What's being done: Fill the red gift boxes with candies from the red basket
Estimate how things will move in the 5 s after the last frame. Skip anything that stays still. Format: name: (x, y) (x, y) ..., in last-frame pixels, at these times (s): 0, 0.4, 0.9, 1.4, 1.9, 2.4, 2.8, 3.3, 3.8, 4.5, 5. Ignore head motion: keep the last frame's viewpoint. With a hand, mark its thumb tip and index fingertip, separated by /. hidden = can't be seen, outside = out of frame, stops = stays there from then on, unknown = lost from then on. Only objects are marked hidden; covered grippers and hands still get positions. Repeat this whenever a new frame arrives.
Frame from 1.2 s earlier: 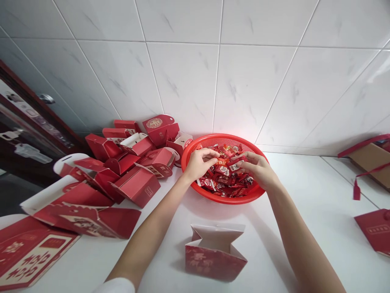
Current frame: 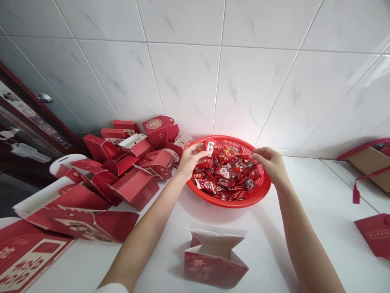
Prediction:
red candy packet with white label: (208, 151) (211, 152) (212, 152) (212, 152) (213, 152) (212, 152) (212, 152) (206, 145) (209, 148) (212, 151) (216, 154)
red and yellow patterned snack packet: hidden hidden hidden (228, 154) (228, 154) (228, 154) (223, 156) (227, 143) (226, 151) (231, 149) (224, 161)
right hand: (252, 153)/(250, 153) (242, 159)/(235, 155) (233, 170)/(227, 168) (241, 161)/(236, 157) (243, 167)/(237, 169) (238, 158)/(231, 152) (222, 162)/(221, 155) (233, 147)/(232, 144) (224, 162)/(227, 151) (228, 157)/(229, 150) (220, 166)/(218, 158)

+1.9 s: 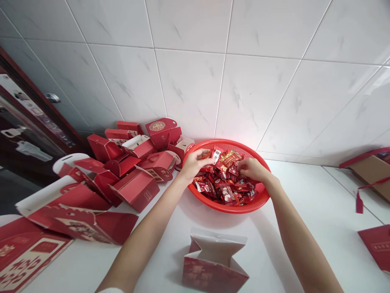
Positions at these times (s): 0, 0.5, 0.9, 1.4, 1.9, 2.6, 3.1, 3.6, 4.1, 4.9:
red candy packet with white label: (214, 156) (214, 156) (214, 156) (208, 149) (210, 152) (214, 155) (217, 158) (208, 150) stops
red and yellow patterned snack packet: (230, 159) (230, 159) (224, 160) (229, 147) (228, 155) (233, 153) (226, 166) (217, 160) stops
left hand: (218, 161)/(212, 153) (217, 160)/(212, 152) (217, 159)/(211, 152) (211, 153)/(208, 148) (213, 156)/(210, 149) (215, 158)/(211, 150) (217, 162)/(213, 153) (211, 153)/(206, 148) (208, 150)/(203, 147) (208, 150)/(205, 147)
right hand: (244, 172)/(238, 173) (239, 162)/(232, 156) (222, 166)/(222, 159) (235, 151)/(234, 149) (226, 166)/(229, 155) (229, 162)/(231, 154) (221, 170)/(219, 162) (228, 178)/(225, 178) (231, 165)/(231, 164) (232, 159)/(233, 159)

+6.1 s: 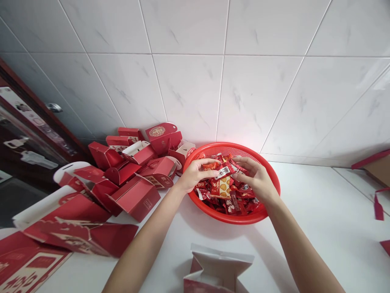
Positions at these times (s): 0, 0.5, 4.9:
red floral gift box: (218, 274) (218, 274) (215, 286)
red and yellow patterned snack packet: (221, 187) (222, 191) (216, 278)
small dark red and white candy packet: (238, 170) (237, 169) (234, 274)
right hand: (231, 175)/(231, 161) (236, 171)/(231, 161) (223, 277)/(235, 289)

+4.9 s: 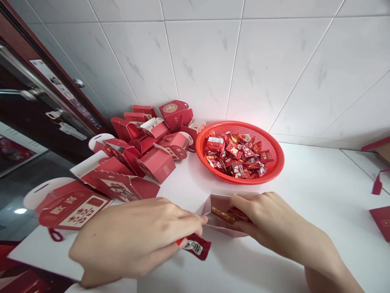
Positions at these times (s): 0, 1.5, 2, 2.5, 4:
red candy packet with white label: hidden hidden hidden (205, 227) (210, 192)
red and yellow patterned snack packet: (224, 215) (221, 225) hidden hidden hidden
small dark red and white candy packet: (238, 213) (233, 214) (215, 213) hidden hidden
right hand: (230, 214)/(238, 221) (234, 216)/(230, 223) (227, 214)/(222, 230) (234, 205)/(220, 211) (234, 202)/(228, 205)

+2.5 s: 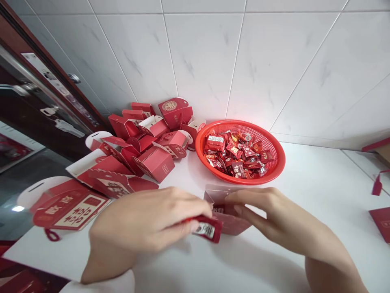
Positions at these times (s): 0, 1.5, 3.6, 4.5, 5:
red floral gift box: (228, 215) (223, 217) (227, 213) (218, 197) (224, 201)
red candy packet with white label: (205, 229) (210, 193) (222, 211) hidden hidden
left hand: (200, 214)/(212, 218) (228, 195)/(240, 190) (223, 215)/(220, 205) (207, 180)/(221, 163) (216, 169)/(220, 158)
right hand: (235, 206)/(221, 212) (235, 203)/(228, 206) (255, 209)/(242, 211) (237, 184)/(232, 178) (246, 171)/(236, 162)

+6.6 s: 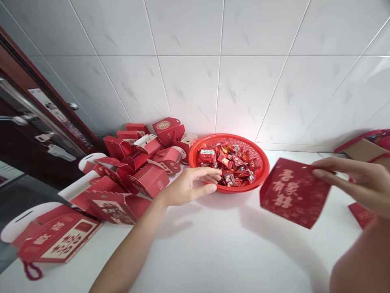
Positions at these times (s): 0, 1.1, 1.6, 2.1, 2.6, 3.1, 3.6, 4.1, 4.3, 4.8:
red floral gift box: (296, 193) (338, 220) stops
red gift box with wedding couple picture: (115, 208) (115, 208) (115, 208) (155, 207) (204, 213) (214, 217) (215, 224) (224, 236) (225, 241) (227, 232)
left hand: (218, 187)/(223, 174) (193, 171)/(197, 168) (120, 193)/(123, 184) (158, 186)/(167, 188) (205, 178)/(213, 176) (200, 181)/(210, 173) (206, 192)/(206, 202) (220, 196)/(210, 205) (218, 195)/(215, 203) (213, 185)/(218, 195)

